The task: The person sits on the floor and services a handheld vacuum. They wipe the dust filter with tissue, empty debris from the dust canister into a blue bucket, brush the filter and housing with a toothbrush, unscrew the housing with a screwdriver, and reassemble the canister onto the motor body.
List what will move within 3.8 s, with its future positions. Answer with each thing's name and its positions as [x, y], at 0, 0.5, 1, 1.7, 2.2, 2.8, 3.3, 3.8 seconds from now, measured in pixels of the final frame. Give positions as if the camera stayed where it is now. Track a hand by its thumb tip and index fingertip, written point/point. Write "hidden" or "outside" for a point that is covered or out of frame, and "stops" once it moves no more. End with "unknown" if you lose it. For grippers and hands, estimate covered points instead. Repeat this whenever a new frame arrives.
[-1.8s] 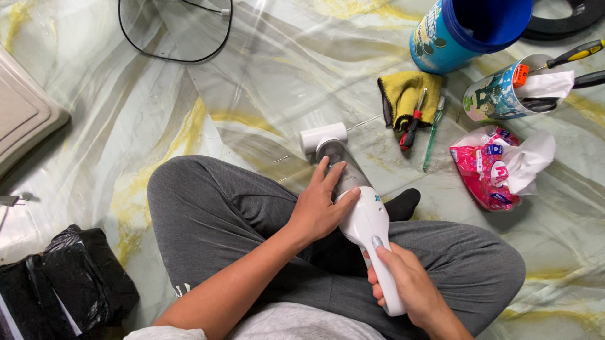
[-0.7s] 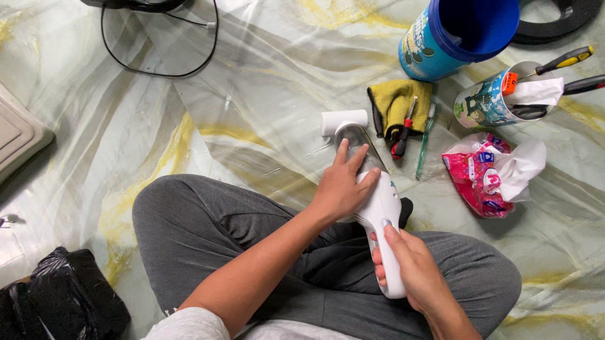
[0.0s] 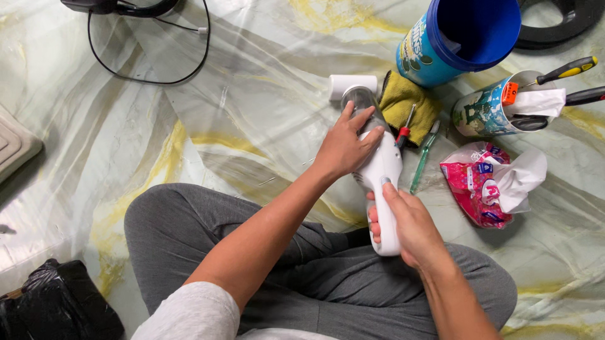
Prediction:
white handheld vacuum: [373, 144] [327, 224] [265, 147] [252, 38] [339, 68] [363, 173] [321, 224] [246, 146]
left hand: [383, 130]/[373, 105] [333, 225]/[313, 192] [265, 134]/[245, 115] [246, 6]/outside [353, 48]/[330, 25] [369, 176]/[346, 146] [322, 237]/[296, 205] [243, 146]/[223, 130]
right hand: [387, 186]/[369, 197] [350, 277]/[340, 289] [281, 185]/[281, 203] [262, 53]/[261, 81] [352, 95]/[338, 115] [378, 217]/[360, 229] [350, 276]/[346, 291] [266, 183]/[270, 202]

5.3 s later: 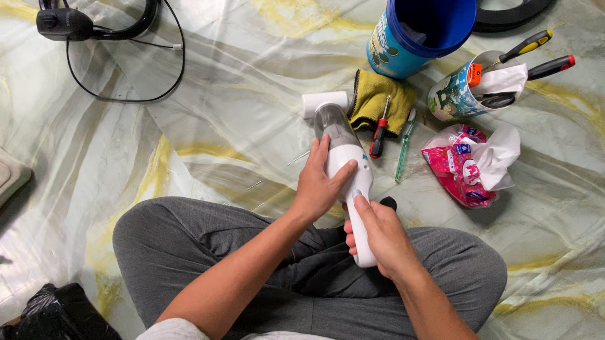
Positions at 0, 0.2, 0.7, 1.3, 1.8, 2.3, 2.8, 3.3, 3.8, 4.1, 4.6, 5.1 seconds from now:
white handheld vacuum: [345, 156] [349, 129] [341, 109] [268, 118] [261, 112] [252, 120] [261, 119] stops
red and black screwdriver: [380, 131] [380, 131] [380, 131] [380, 131] [383, 119] [373, 119] [362, 121] [349, 132] [340, 139] [339, 141] [326, 146] [321, 147]
left hand: [354, 163]/[324, 133] [359, 136]/[331, 108] [333, 113]/[316, 96] [262, 126]/[260, 106] [243, 114]/[256, 107] [224, 122]/[247, 114] [242, 125]/[246, 105] [248, 124]/[247, 105] [253, 123]/[239, 100] [251, 123]/[239, 100] [257, 123]/[238, 103] [258, 123]/[238, 103]
right hand: [361, 197]/[347, 213] [361, 168]/[347, 183] [353, 150]/[339, 169] [353, 121]/[356, 131] [366, 118]/[387, 114] [363, 141]/[367, 115] [372, 134]/[380, 115] [362, 140]/[373, 119] [353, 146]/[362, 126] [352, 148]/[362, 128] [336, 154]/[344, 134] [333, 155]/[336, 135]

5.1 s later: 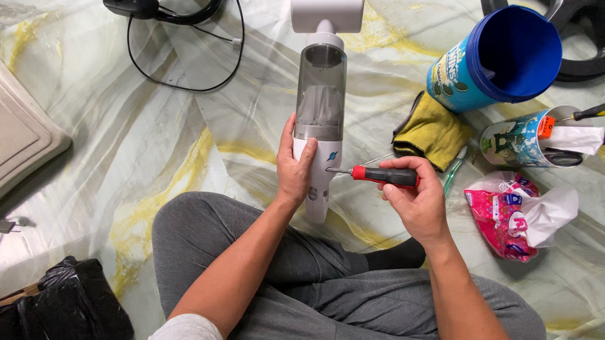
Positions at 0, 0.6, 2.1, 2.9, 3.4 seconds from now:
white handheld vacuum: [319, 132] [321, 134] [326, 129] [333, 135] [308, 118]
red and black screwdriver: [372, 174] [373, 177] [402, 166] [391, 168] [396, 180]
left hand: [314, 139]/[295, 113] [316, 141]/[298, 114] [311, 139]/[319, 123] [326, 148]/[322, 122] [298, 127]/[302, 113]
right hand: [387, 188]/[394, 167] [390, 180]/[394, 164] [413, 171]/[429, 159] [400, 174]/[414, 156] [409, 185]/[424, 169]

